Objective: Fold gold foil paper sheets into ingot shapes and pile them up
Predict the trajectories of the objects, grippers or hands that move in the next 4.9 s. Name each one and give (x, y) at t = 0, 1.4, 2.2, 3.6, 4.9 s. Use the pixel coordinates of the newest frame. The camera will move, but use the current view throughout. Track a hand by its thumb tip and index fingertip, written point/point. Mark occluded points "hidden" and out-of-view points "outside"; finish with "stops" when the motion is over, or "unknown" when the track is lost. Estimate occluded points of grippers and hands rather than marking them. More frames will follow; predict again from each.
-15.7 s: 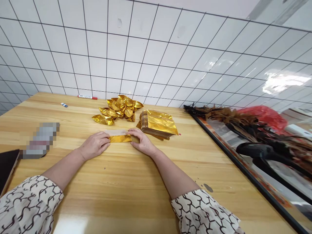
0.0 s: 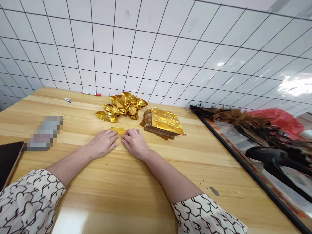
left hand: (118, 143)/(119, 138) (119, 147)/(121, 135) (123, 149)/(121, 131) (119, 148)/(115, 130) (117, 146)/(113, 130)
right hand: (121, 139)/(120, 137) (125, 136)/(127, 138) (115, 142)/(117, 129) (110, 139)/(113, 128) (115, 139)/(120, 127)

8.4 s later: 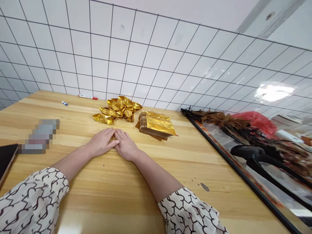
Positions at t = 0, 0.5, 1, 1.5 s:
left hand: (119, 142)/(118, 132) (118, 148)/(114, 132) (113, 148)/(109, 133) (103, 135)/(104, 138)
right hand: (112, 142)/(112, 131) (111, 142)/(112, 131) (112, 143)/(115, 132) (121, 138)/(118, 136)

